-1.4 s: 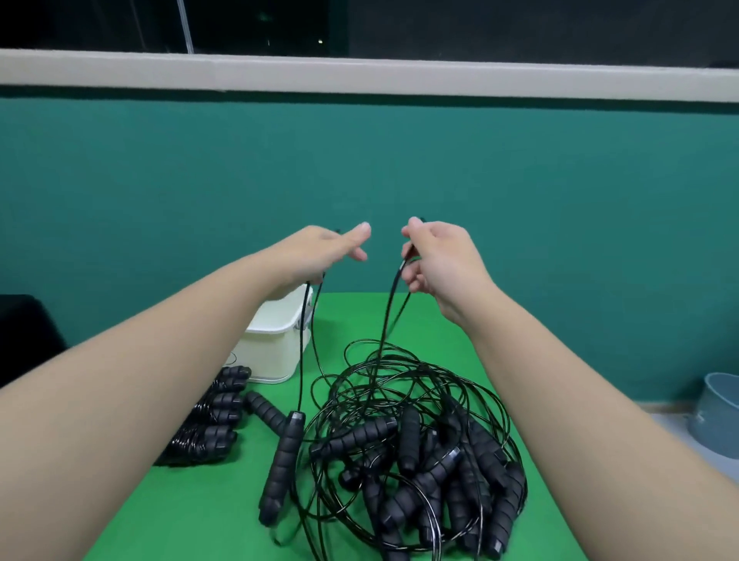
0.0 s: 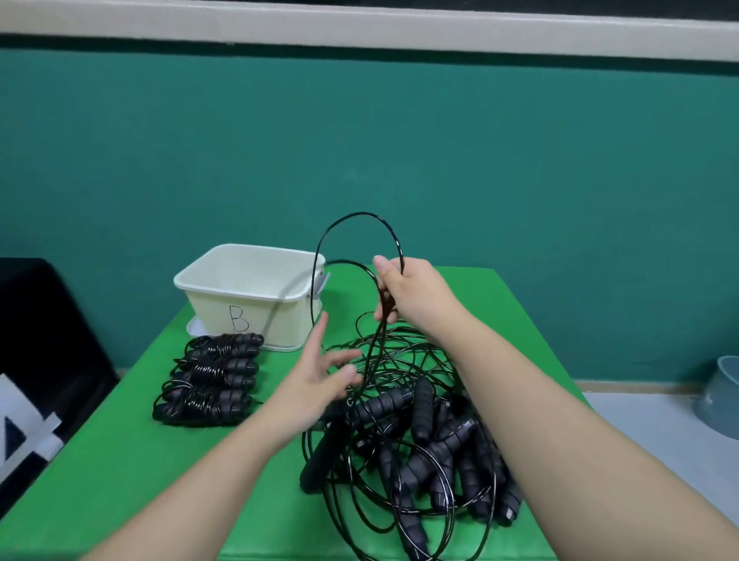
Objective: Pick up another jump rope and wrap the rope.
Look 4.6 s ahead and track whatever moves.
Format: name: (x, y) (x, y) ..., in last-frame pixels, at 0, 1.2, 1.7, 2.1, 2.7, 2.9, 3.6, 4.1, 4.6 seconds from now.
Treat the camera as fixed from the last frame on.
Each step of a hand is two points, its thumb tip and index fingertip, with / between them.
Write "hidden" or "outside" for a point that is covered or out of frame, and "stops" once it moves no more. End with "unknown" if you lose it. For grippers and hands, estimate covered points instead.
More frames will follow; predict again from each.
black jump rope with foam handles: (327, 453) (251, 468) (257, 489) outside outside outside outside outside (373, 531)
left hand: (357, 361)/(326, 305) (304, 361)/(293, 363) (371, 371)/(336, 356) (450, 444)/(431, 397) (362, 393)/(360, 417) (310, 398)/(311, 417) (240, 485)/(212, 452) (262, 514)/(213, 499) (267, 482)/outside
right hand: (376, 258)/(380, 288) (390, 212)/(381, 191) (432, 174)/(423, 138) (448, 169)/(442, 141) (362, 439)/(353, 401) (331, 509)/(337, 446) (270, 538)/(250, 507) outside/(298, 539) (415, 551)/(416, 504)

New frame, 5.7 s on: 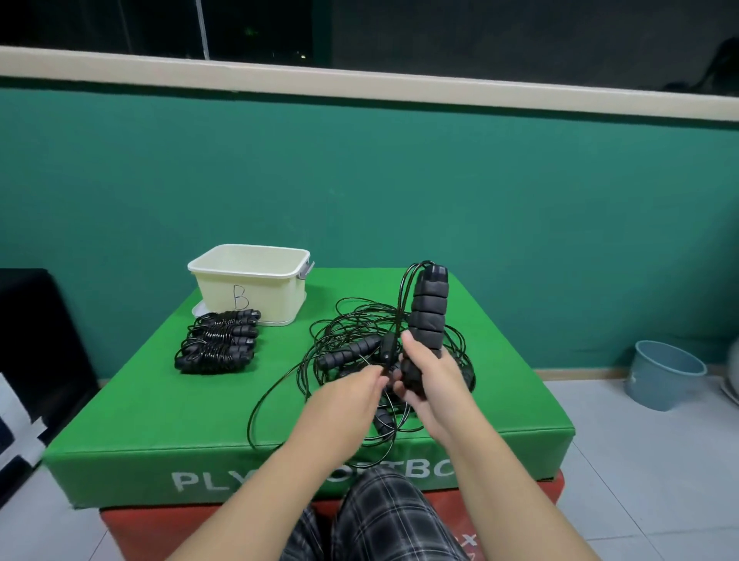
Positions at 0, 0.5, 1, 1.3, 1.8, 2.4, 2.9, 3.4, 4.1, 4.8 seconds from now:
black jump rope with foam handles: (427, 324) (411, 322) (411, 337) (397, 365) (391, 380) (353, 307) (327, 326) (309, 338) (318, 335) (360, 348)
left hand: (385, 373)/(380, 377) (360, 386)/(382, 367) (303, 330)/(310, 321) (335, 311)/(290, 329) (400, 333)/(393, 374) (356, 378)/(346, 397) (339, 362)/(328, 389) (322, 369)/(312, 407) (314, 374)/(331, 368) (355, 366)/(356, 384)
right hand: (397, 338)/(402, 342) (384, 368)/(388, 360) (401, 367)/(413, 340) (421, 383)/(413, 348) (405, 364)/(412, 341) (364, 342)/(386, 322) (338, 359)/(338, 366) (340, 342)/(339, 327) (333, 376)/(346, 352) (365, 364)/(359, 373)

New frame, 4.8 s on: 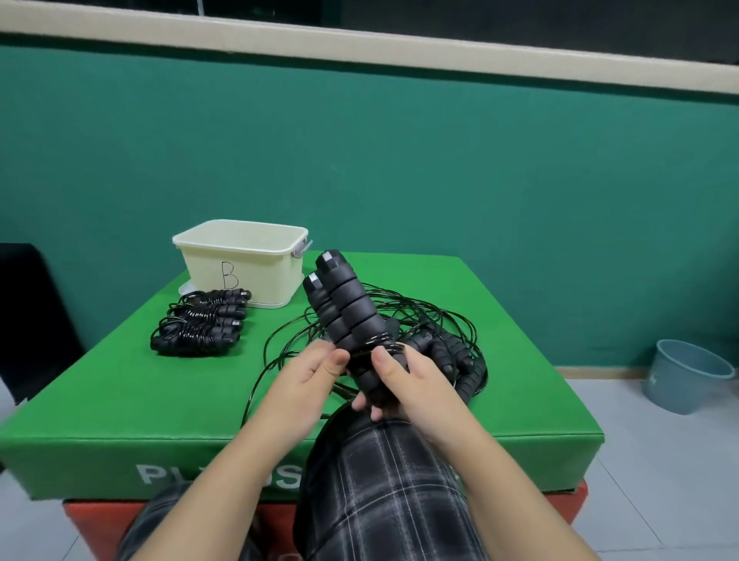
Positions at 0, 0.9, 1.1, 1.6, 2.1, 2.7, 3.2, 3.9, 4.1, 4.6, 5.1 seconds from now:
black jump rope with foam handles: (356, 326) (312, 336) (320, 335) (321, 317) (309, 345) (301, 356) (315, 347) (296, 357) (299, 353) stops
left hand: (348, 346)/(350, 371) (313, 357)/(317, 372) (309, 363)/(320, 360) (313, 342)/(295, 357) (315, 364)/(305, 403) (297, 372)/(298, 405) (299, 367)/(292, 386) (307, 367)/(294, 385) (304, 367)/(289, 389) (289, 380)/(300, 386) (292, 374)/(297, 391)
right hand: (360, 345)/(354, 357) (309, 374)/(345, 318) (320, 364)/(350, 318) (329, 335)/(325, 349) (346, 344)/(332, 342) (283, 401)/(321, 343) (310, 377)/(327, 345) (327, 369)/(314, 342) (299, 399)/(323, 330) (299, 388)/(325, 328) (320, 372)/(319, 339)

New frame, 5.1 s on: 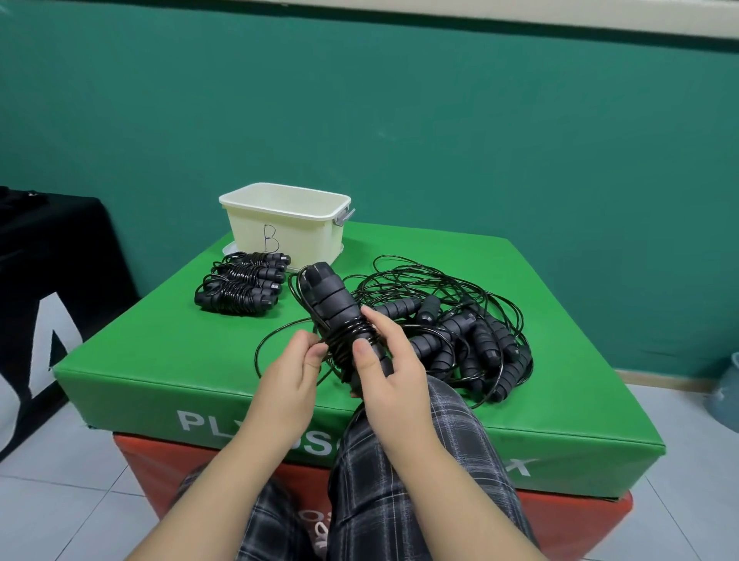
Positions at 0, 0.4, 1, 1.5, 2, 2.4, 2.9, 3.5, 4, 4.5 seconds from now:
black jump rope with foam handles: (339, 319) (332, 330) (335, 330) (344, 324) (332, 331) (326, 331) (334, 330) (335, 336) (333, 337) (323, 345)
left hand: (325, 338)/(329, 356) (319, 341)/(314, 375) (322, 351)/(331, 357) (329, 338)/(328, 336) (316, 346)/(316, 366) (319, 350)/(307, 366) (322, 356)/(323, 360) (316, 347)/(313, 367) (311, 341)/(307, 368) (315, 343)/(290, 381)
right hand: (354, 339)/(356, 305) (359, 336)/(341, 315) (318, 365)/(357, 304) (352, 346)/(357, 322) (361, 335)/(356, 312) (324, 367)/(348, 303) (326, 365)/(354, 305) (334, 353)/(345, 323) (332, 351)/(338, 327) (343, 343)/(330, 320)

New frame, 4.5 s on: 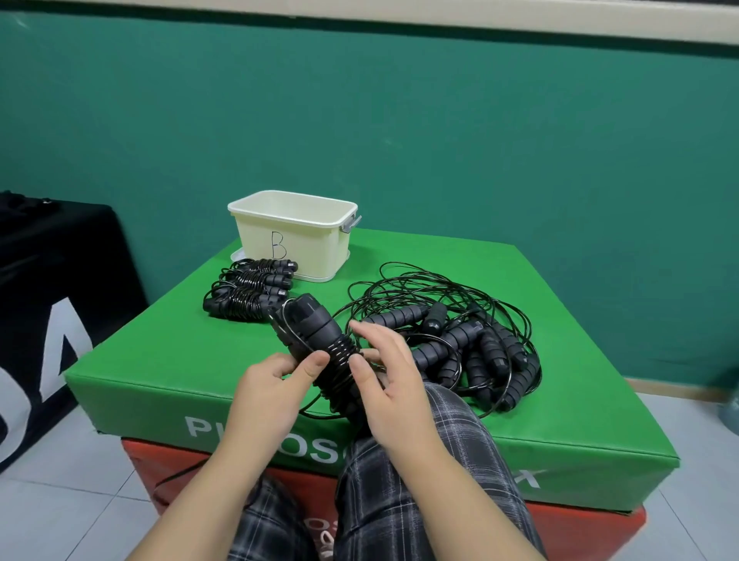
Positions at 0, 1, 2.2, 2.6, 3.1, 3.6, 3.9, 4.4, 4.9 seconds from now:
black jump rope with foam handles: (330, 353) (345, 342) (331, 354) (333, 358) (333, 352) (343, 348) (334, 352) (324, 352) (336, 353)
left hand: (323, 351)/(297, 389) (330, 367)/(351, 368) (327, 367)/(306, 388) (321, 363)/(292, 406) (316, 355)/(300, 398) (318, 353)/(318, 369) (313, 354)/(315, 373) (310, 362)/(296, 399) (316, 370)/(312, 397)
right hand: (350, 352)/(337, 328) (332, 376)/(354, 310) (352, 357)/(341, 329) (359, 345)/(344, 331) (317, 383)/(354, 314) (338, 368)/(349, 330) (338, 366)/(337, 334) (342, 363)/(336, 327) (322, 383)/(357, 322)

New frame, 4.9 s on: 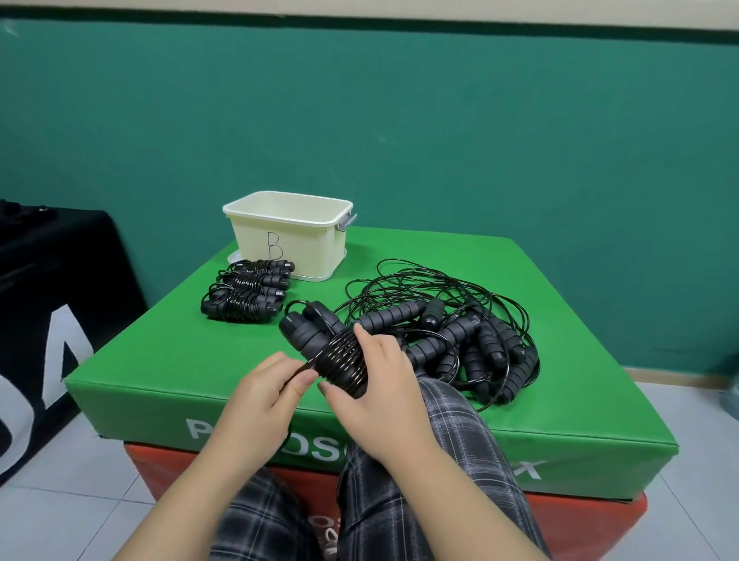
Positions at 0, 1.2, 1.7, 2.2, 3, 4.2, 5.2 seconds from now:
black jump rope with foam handles: (333, 352) (323, 354) (340, 349) (339, 352) (327, 362) (342, 348) (359, 342)
left hand: (313, 368)/(309, 395) (320, 361)/(296, 393) (326, 378)/(334, 385) (323, 368)/(310, 347) (329, 369)/(304, 336) (227, 296)/(254, 308) (174, 327)/(198, 329)
right hand: (319, 381)/(353, 320) (332, 371)/(334, 320) (319, 387)/(369, 308) (321, 382)/(336, 323) (336, 371)/(318, 330) (332, 367)/(355, 304) (342, 355)/(377, 296)

